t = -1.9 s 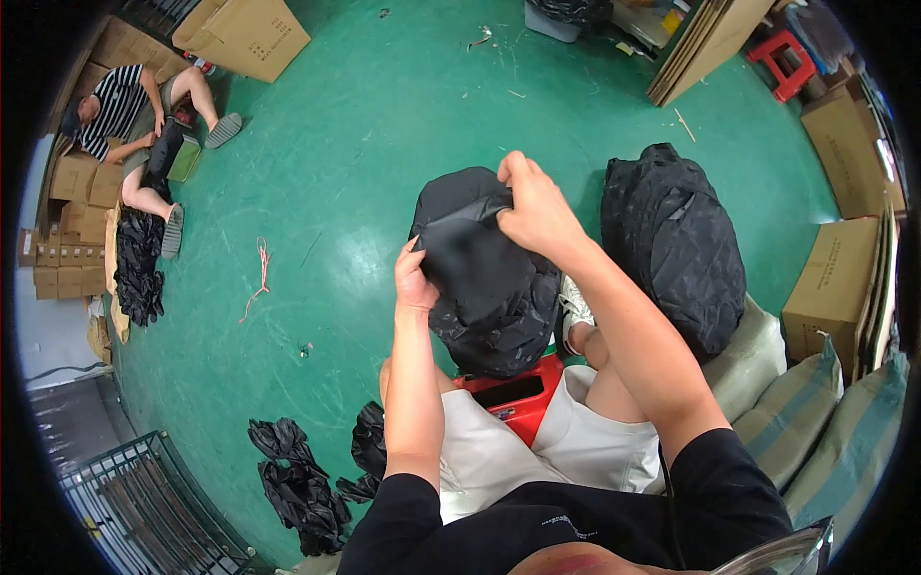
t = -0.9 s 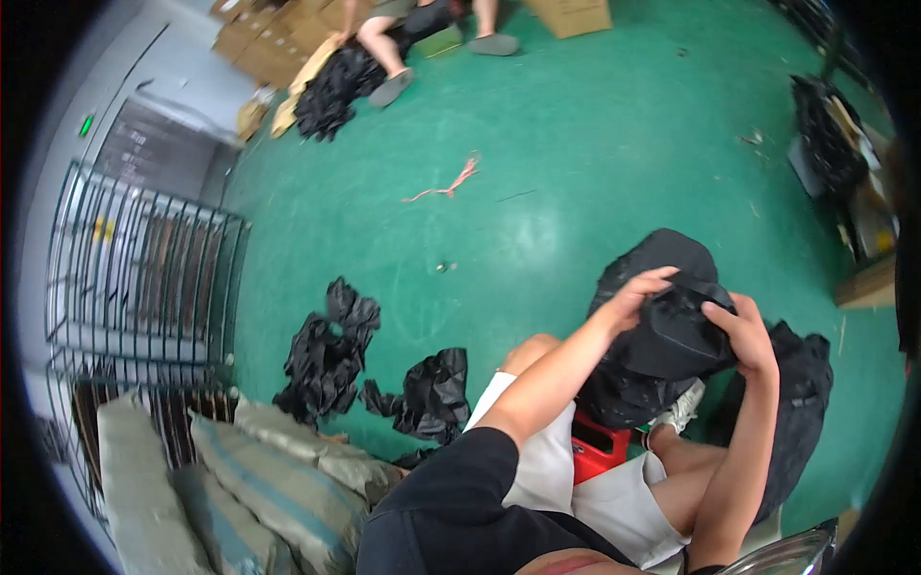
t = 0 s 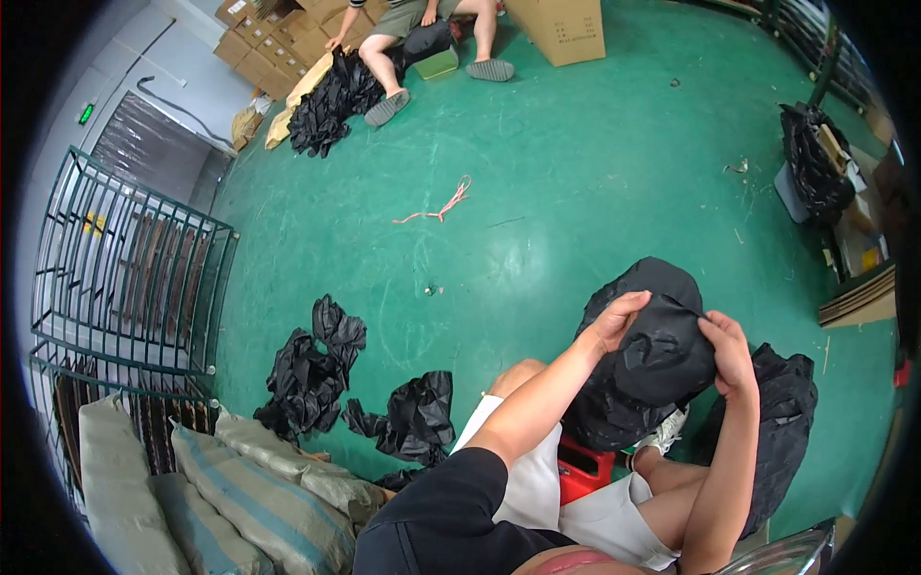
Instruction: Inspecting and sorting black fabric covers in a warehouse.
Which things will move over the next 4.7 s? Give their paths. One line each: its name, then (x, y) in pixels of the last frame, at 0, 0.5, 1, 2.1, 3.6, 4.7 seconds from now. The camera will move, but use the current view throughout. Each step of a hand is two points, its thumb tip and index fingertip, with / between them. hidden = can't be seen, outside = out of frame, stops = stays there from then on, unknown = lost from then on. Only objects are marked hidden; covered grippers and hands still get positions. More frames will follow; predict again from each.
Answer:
black fabric cover: (665, 349) (669, 336) (666, 322) (686, 299) (696, 282) (695, 298)
left hand: (645, 289)/(664, 296) (631, 301)/(666, 294) (626, 274)/(648, 267) (620, 296)/(641, 276) (621, 284)/(637, 257) (637, 303)/(648, 266)
right hand: (701, 320)/(693, 319) (726, 303)/(717, 295) (729, 312)/(709, 295) (759, 296)/(745, 282) (764, 297)/(764, 271) (761, 293)/(759, 282)

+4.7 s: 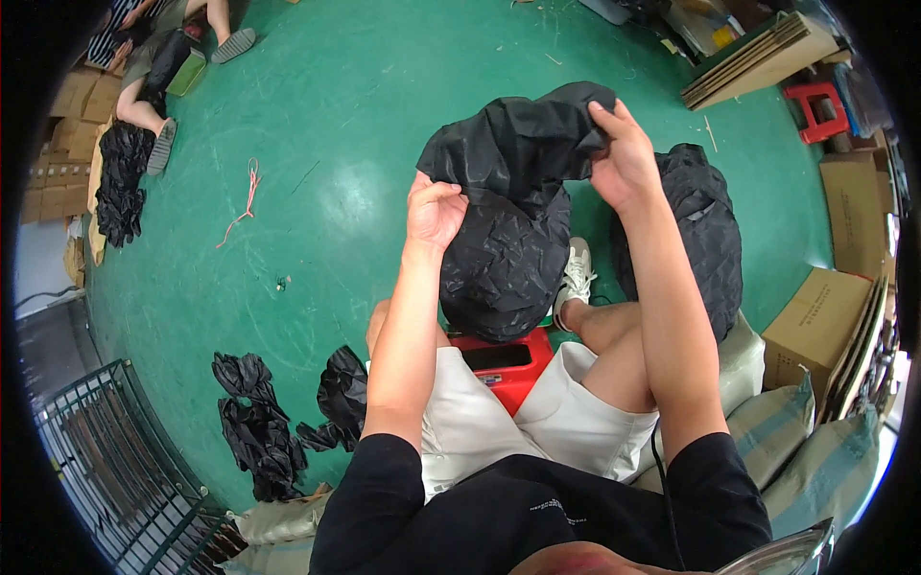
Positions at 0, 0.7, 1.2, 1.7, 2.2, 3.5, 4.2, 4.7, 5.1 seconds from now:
black fabric cover: (515, 144) (484, 156) (503, 160) (505, 122) (475, 65) (470, 202) (485, 211) stops
left hand: (453, 183)/(446, 138) (436, 171)/(442, 147) (470, 181)/(465, 145) (462, 152)/(456, 118) (433, 118)/(425, 104) (436, 268)/(432, 276) (500, 308)/(500, 267) (338, 361)/(327, 362) (395, 379)/(388, 394)
right hand: (596, 102)/(588, 91) (546, 125)/(544, 98) (574, 106)/(564, 107) (570, 84)/(565, 77) (550, 99)/(545, 91) (538, 230)/(544, 235) (558, 199)/(562, 198) (468, 327)/(466, 309) (461, 326)/(458, 306)

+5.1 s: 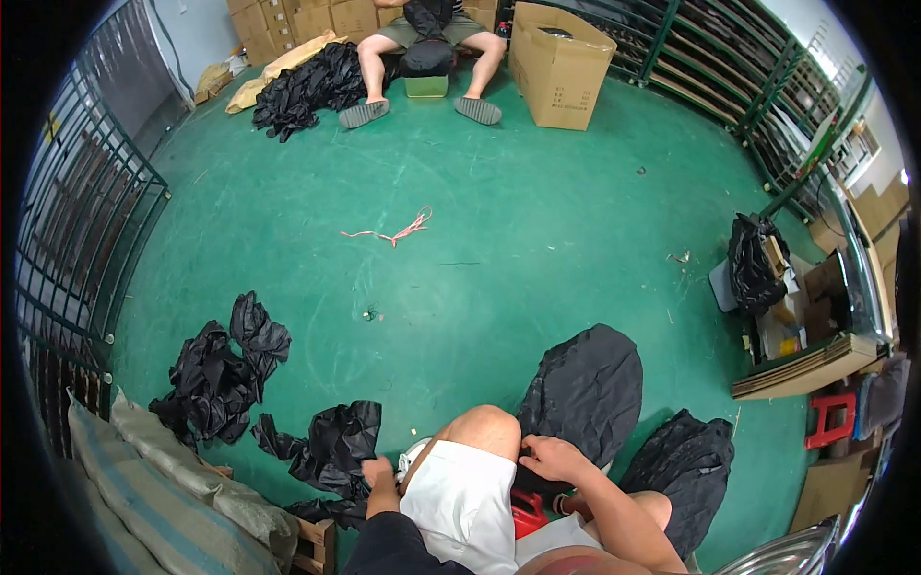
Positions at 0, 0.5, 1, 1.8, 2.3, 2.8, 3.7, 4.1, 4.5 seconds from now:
black fabric cover: (340, 443) (346, 439) (349, 438) (305, 373) (700, 346) (663, 362) (648, 335) (642, 363) (657, 369)
left hand: (385, 458)/(366, 463) (384, 463)/(372, 463) (373, 461)/(363, 458) (288, 363)/(287, 357) (636, 381)/(615, 391) (622, 386)/(614, 393) (571, 327)/(581, 322) (550, 317)/(575, 311) (574, 320)/(587, 314)
right hand: (523, 460)/(526, 445) (529, 465)/(533, 451) (525, 465)/(529, 452) (528, 444)/(532, 429) (656, 373)/(636, 352) (642, 373)/(635, 364) (635, 381)/(638, 367) (665, 376)/(658, 361) (688, 374)/(665, 356)

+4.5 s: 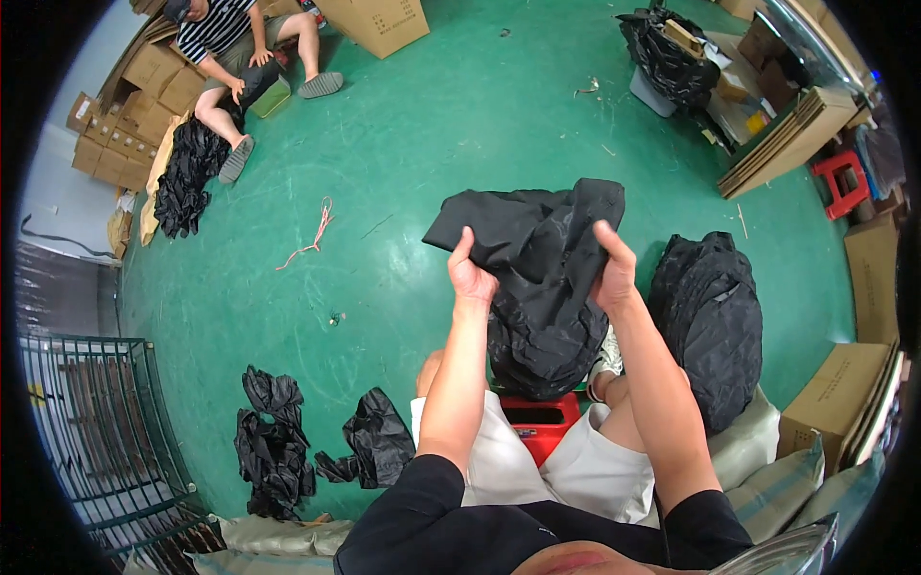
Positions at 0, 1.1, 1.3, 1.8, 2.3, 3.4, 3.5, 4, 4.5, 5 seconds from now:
black fabric cover: (540, 244) (543, 290) (539, 284) (525, 302) (524, 277) (548, 250) (549, 251) (550, 232) (531, 260) (536, 239)
left hand: (465, 227)/(479, 211) (481, 251)/(518, 238) (496, 263)/(519, 247) (484, 254)/(510, 251) (459, 248)/(487, 228) (448, 242)/(476, 224) (444, 243)/(470, 227) (460, 242)/(483, 216) (452, 232)/(483, 213) (457, 231)/(477, 216)
right hand: (609, 219)/(577, 209) (588, 258)/(564, 246) (583, 259)/(557, 239) (564, 277)/(538, 258) (557, 249)/(571, 224) (649, 216)/(613, 199) (655, 218)/(620, 200) (646, 216)/(616, 198) (586, 229)/(577, 215) (594, 218)/(591, 210)

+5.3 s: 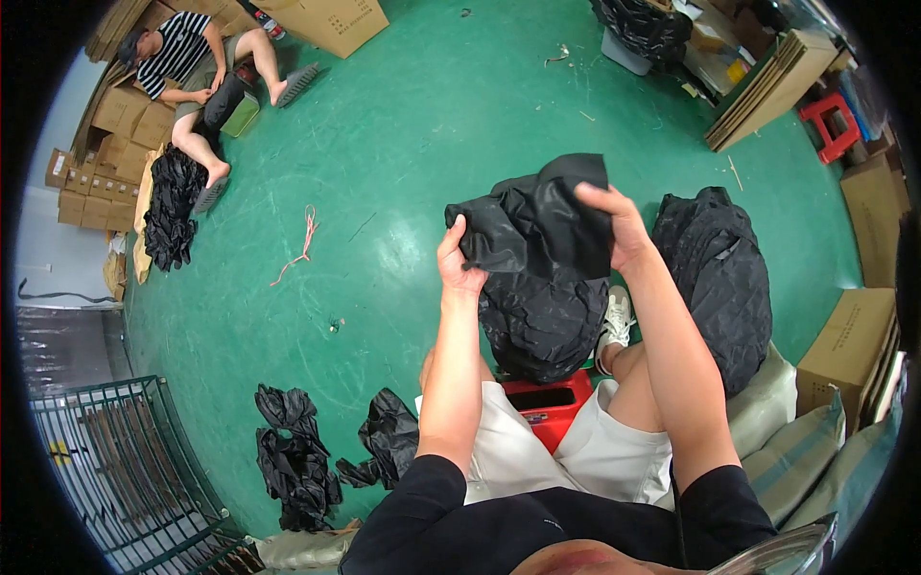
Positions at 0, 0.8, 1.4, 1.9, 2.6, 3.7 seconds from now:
black fabric cover: (535, 227) (546, 194) (545, 172) (542, 236) (529, 256) (534, 261)
left hand: (460, 221)/(472, 204) (488, 235)/(485, 195) (472, 193)/(472, 162) (493, 241)/(489, 241) (484, 294)/(473, 303) (536, 338)/(527, 340)
right hand: (584, 180)/(565, 184) (612, 181)/(599, 166) (621, 148)/(593, 140) (594, 234)/(590, 236) (584, 292)/(589, 291) (594, 292)/(592, 300)

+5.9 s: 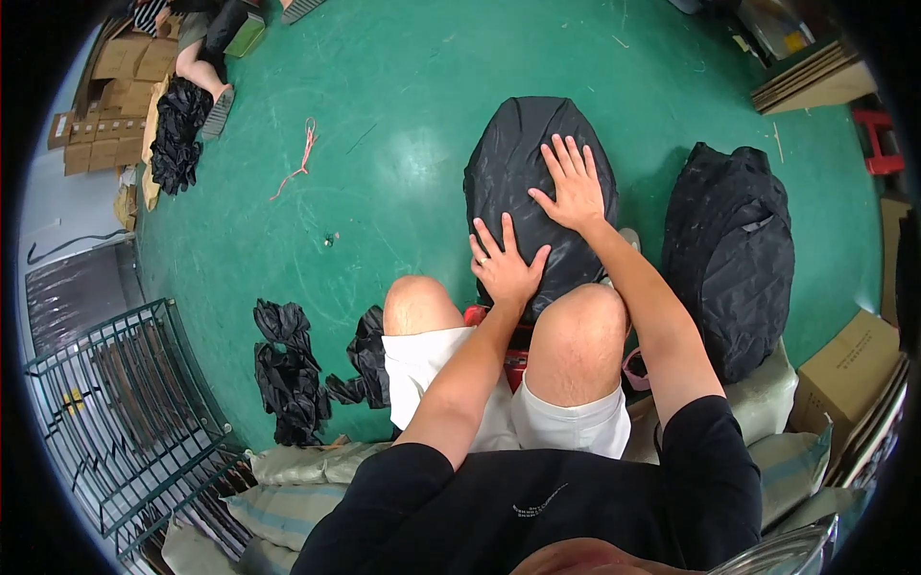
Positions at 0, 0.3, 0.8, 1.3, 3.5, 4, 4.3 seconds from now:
right hand: (535, 190)/(548, 146) (553, 172)/(584, 137) (579, 160)/(610, 162) (584, 160)/(609, 163) (632, 178)/(634, 167) unknown

